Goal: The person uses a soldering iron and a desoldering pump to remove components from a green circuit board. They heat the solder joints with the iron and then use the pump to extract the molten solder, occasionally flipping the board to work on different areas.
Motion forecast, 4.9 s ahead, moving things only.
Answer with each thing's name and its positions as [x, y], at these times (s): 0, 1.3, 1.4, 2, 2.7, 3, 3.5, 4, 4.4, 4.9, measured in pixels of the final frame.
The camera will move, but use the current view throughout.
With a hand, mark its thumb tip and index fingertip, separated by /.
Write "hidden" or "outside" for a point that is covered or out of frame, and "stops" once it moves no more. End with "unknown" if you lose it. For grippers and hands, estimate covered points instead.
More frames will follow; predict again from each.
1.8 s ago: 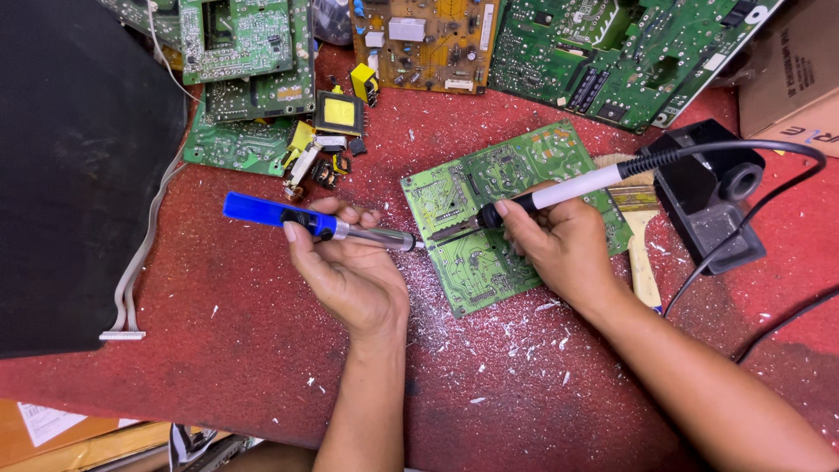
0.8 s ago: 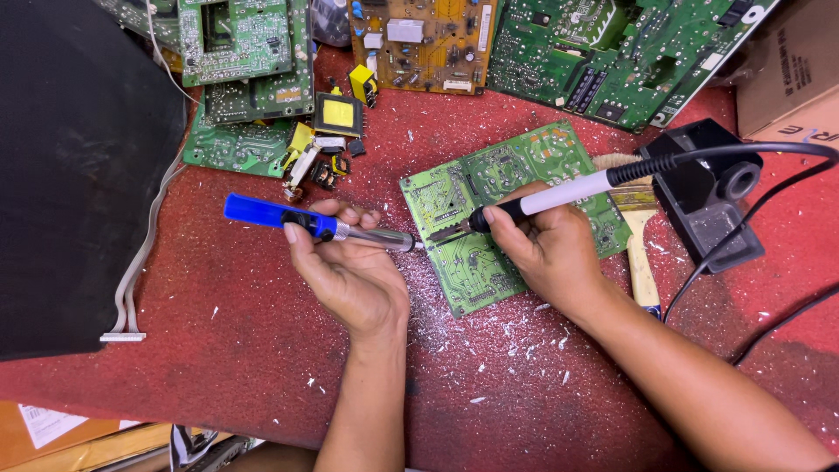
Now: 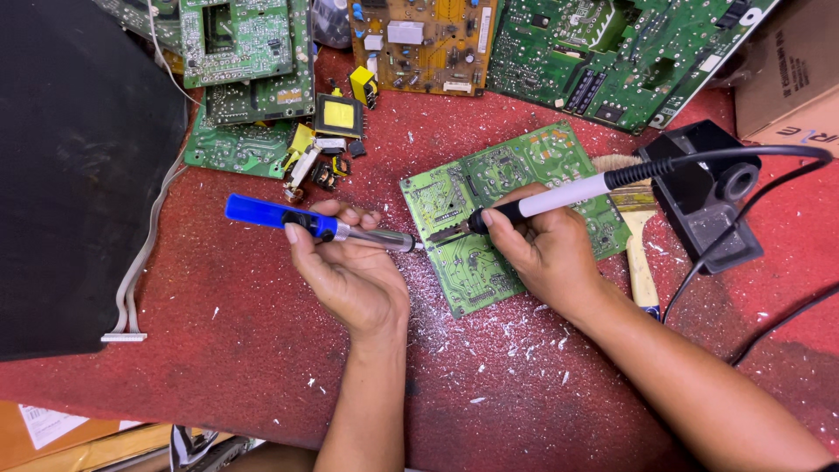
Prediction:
blue and silver desoldering pump: [325, 227] [326, 228] [326, 228] [328, 228] [310, 225] [316, 226] [322, 227] [319, 223] [298, 262] [289, 252]
white and black soldering iron: [527, 207] [526, 212] [526, 212] [527, 212] [528, 215] [528, 216] [529, 217] [583, 183] [553, 196] [548, 199]
left hand: [286, 232]/[327, 208] [287, 233]/[329, 210] [287, 233]/[329, 209] [289, 233]/[330, 208] [294, 225]/[303, 199] [301, 225]/[308, 200] [312, 224]/[316, 197] [328, 224]/[336, 196] [198, 293]/[318, 276] [250, 240]/[238, 200]
right hand: [490, 213]/[495, 209] [485, 217]/[493, 210] [485, 217]/[493, 210] [488, 214]/[491, 212] [486, 220]/[492, 213] [486, 219]/[493, 212] [488, 220]/[493, 214] [548, 186]/[542, 195] [518, 198]/[519, 230] [515, 201]/[510, 214]

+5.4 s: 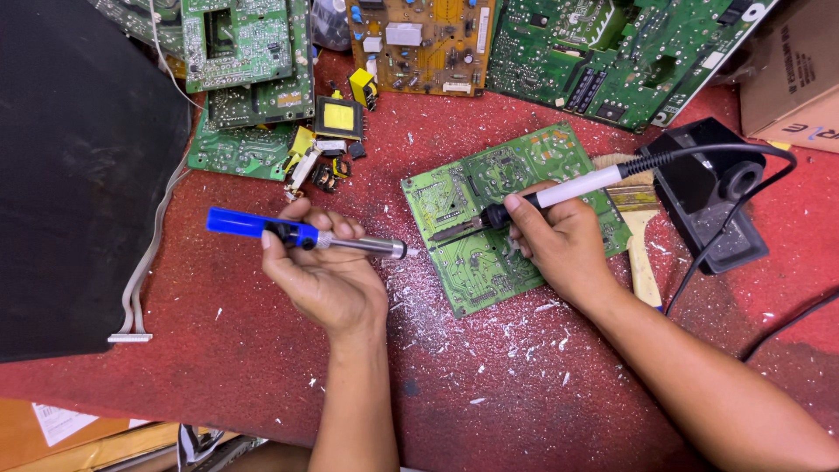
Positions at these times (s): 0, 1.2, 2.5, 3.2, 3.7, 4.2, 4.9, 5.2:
blue and silver desoldering pump: [311, 236] [328, 230] [334, 228] [335, 228] [309, 233] [323, 229] [366, 220] [301, 252]
white and black soldering iron: [543, 198] [537, 201] [542, 197] [543, 200] [544, 203] [545, 205] [574, 193] [555, 207]
left hand: [265, 241]/[299, 207] [287, 233]/[321, 210] [295, 229]/[329, 207] [296, 229]/[330, 207] [273, 237]/[299, 205] [295, 237]/[310, 200] [376, 221]/[368, 188] [224, 298]/[316, 246]
right hand: [514, 200]/[509, 209] [502, 211]/[508, 214] [504, 208]/[512, 226] [504, 209]/[511, 222] [506, 208]/[511, 217] [505, 210]/[509, 213] [537, 194]/[532, 201] [517, 212]/[515, 213]

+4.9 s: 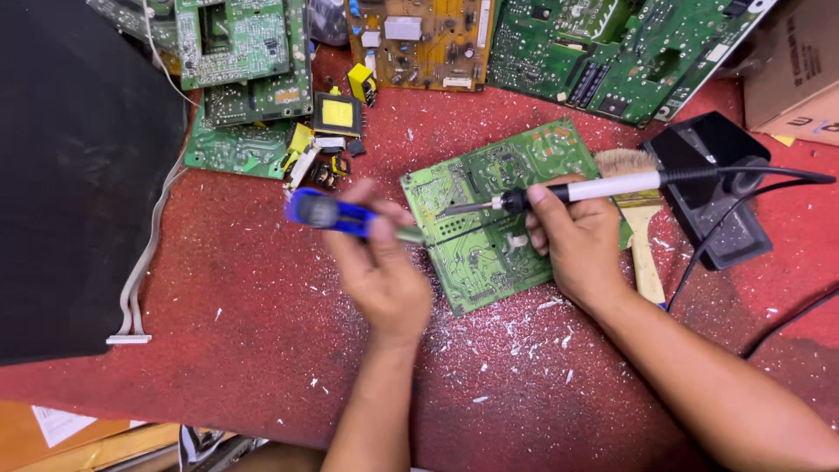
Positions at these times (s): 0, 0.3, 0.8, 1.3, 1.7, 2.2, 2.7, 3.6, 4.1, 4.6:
blue and silver desoldering pump: [363, 220] [298, 255] [286, 253] [301, 252] [317, 264] [322, 263] [315, 264] [352, 267] [377, 264] [368, 258]
white and black soldering iron: [574, 191] [556, 205] [554, 206] [558, 209] [500, 277] [498, 279] [495, 279] [490, 294] [512, 294] [507, 280]
left hand: [373, 222]/[366, 188] [219, 303]/[313, 247] [248, 239]/[218, 203] [243, 244]/[265, 210] [237, 263]/[286, 232] [220, 280]/[296, 237] [211, 284]/[290, 239] [251, 254]/[312, 183] [345, 259]/[309, 170] [310, 254]/[399, 256]
right hand: [537, 193]/[532, 200] [517, 211]/[515, 211] [513, 209]/[511, 215] [516, 210]/[509, 188] [459, 295]/[455, 240] [453, 293]/[453, 246] [455, 290]/[450, 250] [440, 307]/[451, 256] [457, 300]/[471, 263] [462, 287]/[471, 239]

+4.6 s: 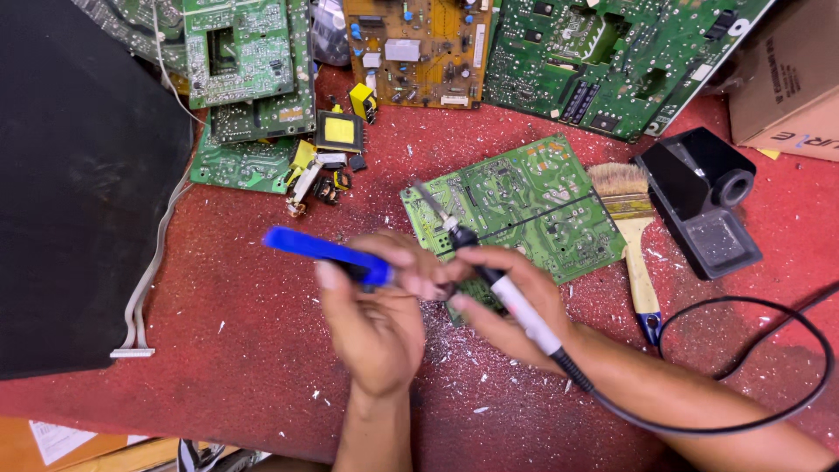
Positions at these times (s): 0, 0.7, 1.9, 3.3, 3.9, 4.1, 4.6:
blue and silver desoldering pump: [371, 269] [310, 240] stops
white and black soldering iron: [505, 290] [552, 197] [537, 204] stops
left hand: [317, 265]/[401, 267] [249, 238]/[290, 217] [264, 234]/[297, 216] stops
right hand: [461, 297]/[469, 250] [526, 196]/[510, 195] [501, 209]/[504, 206] [501, 206]/[501, 211] [493, 212]/[500, 214] stops

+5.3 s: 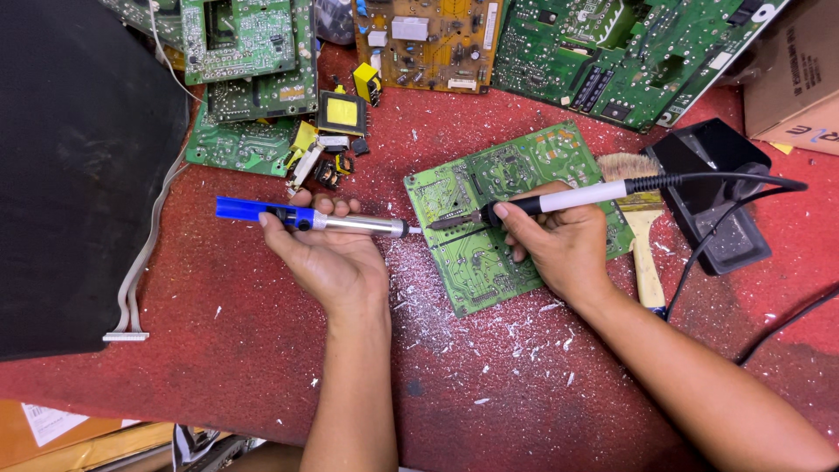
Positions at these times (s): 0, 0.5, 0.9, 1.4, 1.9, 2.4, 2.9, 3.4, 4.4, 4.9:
right hand: [498, 208]/[508, 208] [508, 198]/[510, 209] [511, 197]/[511, 209] [502, 205]/[510, 211] [497, 209]/[511, 215] [497, 207]/[510, 214] [498, 199]/[502, 212] [497, 202]/[503, 214] [496, 212]/[504, 212] [495, 213]/[502, 211]

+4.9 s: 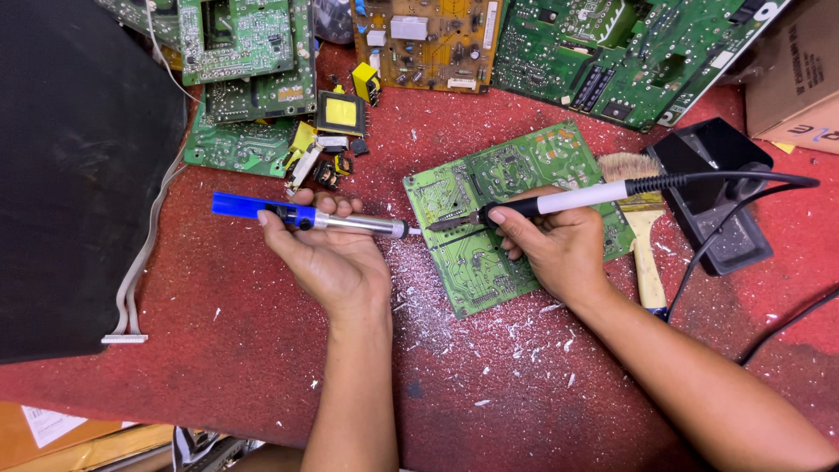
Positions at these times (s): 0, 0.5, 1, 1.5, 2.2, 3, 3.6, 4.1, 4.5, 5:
blue and silver desoldering pump: [316, 219] [310, 218] [317, 211] [328, 210] [266, 238] [284, 235] [320, 218] [323, 214] stops
white and black soldering iron: [545, 205] [544, 206] [545, 207] [545, 205] [564, 197] [548, 200] [546, 201] [541, 198] [536, 206] [541, 195]
left hand: [261, 216]/[303, 199] [255, 221]/[299, 194] [305, 210]/[311, 183] [325, 204]/[326, 177] [181, 281]/[281, 232] [231, 224]/[244, 188] [270, 217]/[299, 190] [277, 214]/[305, 189] [278, 215]/[308, 189] [282, 212]/[314, 186]
right hand: [496, 213]/[503, 211] [495, 213]/[504, 212] [496, 214]/[505, 213] [497, 212]/[505, 215] [521, 197]/[513, 210] [506, 203]/[512, 209] [504, 202]/[506, 209] [494, 207]/[504, 214] [491, 211]/[507, 216] [496, 203]/[511, 214]

